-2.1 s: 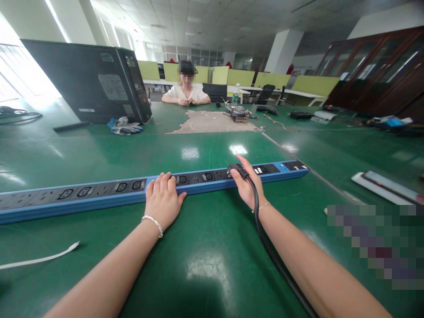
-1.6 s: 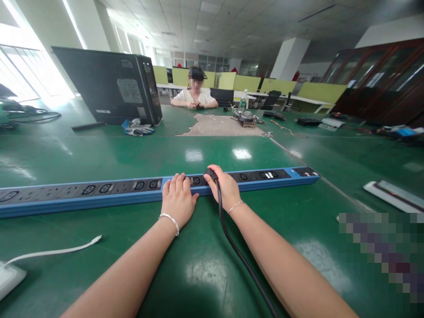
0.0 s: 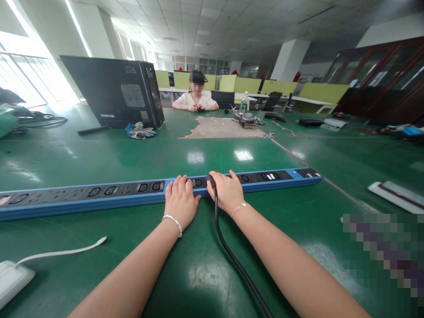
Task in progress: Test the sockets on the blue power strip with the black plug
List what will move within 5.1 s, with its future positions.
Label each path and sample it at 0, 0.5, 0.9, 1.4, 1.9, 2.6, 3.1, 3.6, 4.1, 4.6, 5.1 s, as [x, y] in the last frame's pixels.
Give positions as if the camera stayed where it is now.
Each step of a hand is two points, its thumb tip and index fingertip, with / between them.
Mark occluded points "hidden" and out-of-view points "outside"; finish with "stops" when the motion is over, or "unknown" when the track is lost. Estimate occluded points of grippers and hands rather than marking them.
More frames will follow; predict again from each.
black plug with cable: [211, 180] [211, 180] [211, 181] [213, 182] [213, 182] [213, 182] [213, 182] [213, 182] [224, 171] [212, 180] [195, 185]
left hand: [197, 195]/[191, 181] [197, 195]/[192, 181] [197, 195]/[192, 181] [197, 195]/[192, 181] [197, 195]/[191, 181] [197, 195]/[191, 181] [197, 195]/[191, 181] [197, 195]/[192, 181] [197, 195]/[191, 182] [203, 193]/[201, 176] [196, 188]/[195, 180]
right hand: [209, 182]/[208, 175] [210, 184]/[208, 174] [210, 183]/[208, 175] [210, 185]/[208, 175] [209, 184]/[208, 176] [208, 183]/[209, 176] [208, 183]/[209, 175] [208, 182]/[209, 175] [217, 174]/[217, 167] [210, 182]/[210, 173] [201, 193]/[199, 180]

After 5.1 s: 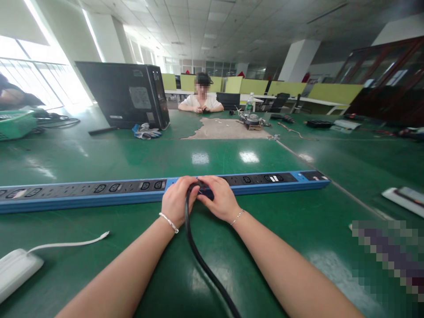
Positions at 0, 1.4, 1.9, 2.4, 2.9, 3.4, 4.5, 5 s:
black plug with cable: [195, 185] [173, 182] [174, 183] [174, 184] [173, 183] [130, 172] [126, 184] [128, 186]
left hand: [195, 187]/[196, 180] [175, 185]/[179, 175] [176, 186]/[179, 175] [175, 188]/[179, 175] [176, 187]/[178, 177] [138, 173]/[129, 167] [131, 188]/[127, 178] [123, 187]/[123, 180]
right hand: [201, 193]/[199, 180] [212, 186]/[208, 179] stops

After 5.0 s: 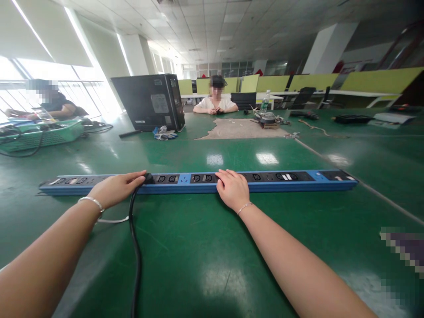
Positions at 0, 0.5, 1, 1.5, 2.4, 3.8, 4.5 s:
black plug with cable: [147, 178] [147, 179] [148, 178] [148, 178] [148, 178] [138, 167] [181, 175]
left hand: [143, 179]/[143, 174] [145, 178]/[146, 171] [147, 180]/[146, 172] [148, 182]/[144, 173] [148, 179]/[147, 173] [142, 165]/[139, 164] [182, 173]/[180, 173]

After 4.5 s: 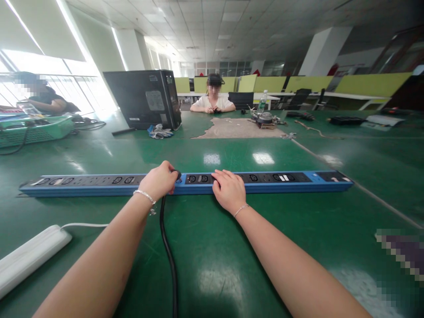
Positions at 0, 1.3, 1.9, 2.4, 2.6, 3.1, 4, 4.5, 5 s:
black plug with cable: [176, 175] [181, 174] [181, 174] [181, 175] [181, 175] [181, 176] [178, 177] [178, 176] [171, 160]
left hand: [177, 173]/[174, 174] [181, 175]/[178, 174] [182, 175]/[179, 174] [182, 175]/[178, 176] [181, 175]/[179, 175] [182, 175]/[179, 175] [181, 176]/[178, 176] [182, 175]/[178, 176] [168, 158]/[163, 157]
right hand: [216, 181]/[212, 175] [216, 181]/[212, 175] [216, 181]/[212, 175] [216, 181]/[212, 175] [216, 181]/[211, 175] [216, 181]/[211, 175] [226, 184]/[224, 170] stops

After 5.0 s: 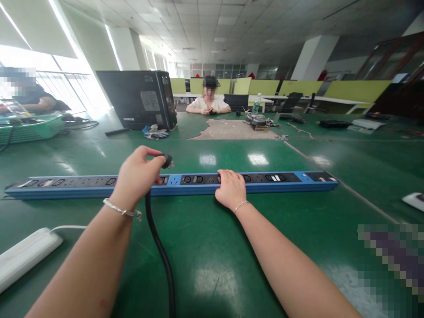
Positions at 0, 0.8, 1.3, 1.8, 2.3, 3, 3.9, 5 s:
black plug with cable: [165, 161] [209, 177] [215, 179] hidden hidden hidden [211, 184] [211, 179]
left hand: [162, 159]/[158, 158] [209, 173]/[208, 179] [216, 173]/[210, 170] [217, 172]/[212, 171] [218, 173]/[211, 172] [218, 173]/[212, 174] [205, 187]/[201, 175] [205, 187]/[201, 176]
right hand: [220, 186]/[218, 172] [220, 186]/[217, 170] [219, 186]/[216, 171] [218, 185]/[217, 172] [218, 186]/[217, 172] [217, 186]/[217, 172] [211, 184]/[205, 171] [212, 180]/[208, 173]

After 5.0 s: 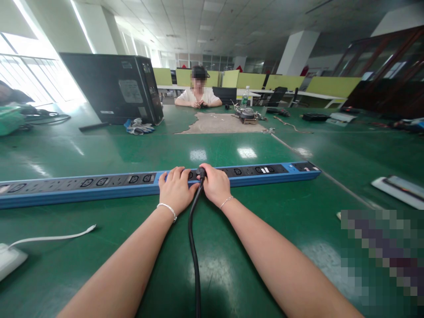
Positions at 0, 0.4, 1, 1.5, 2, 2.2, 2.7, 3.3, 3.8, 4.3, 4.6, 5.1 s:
black plug with cable: [202, 174] [224, 157] [258, 164] [253, 166] [253, 166] [253, 168] [254, 169] [254, 172] [253, 171] [254, 170] [258, 167] [294, 165]
right hand: [203, 175]/[199, 168] [220, 157]/[221, 152] [259, 156]/[253, 159] [251, 161]/[247, 163] [250, 166]/[247, 163] [249, 169]/[247, 164] [249, 169]/[246, 164] [249, 172]/[249, 164] [249, 172]/[249, 164] [249, 170]/[249, 163] [254, 166]/[252, 160] [295, 161]/[293, 162]

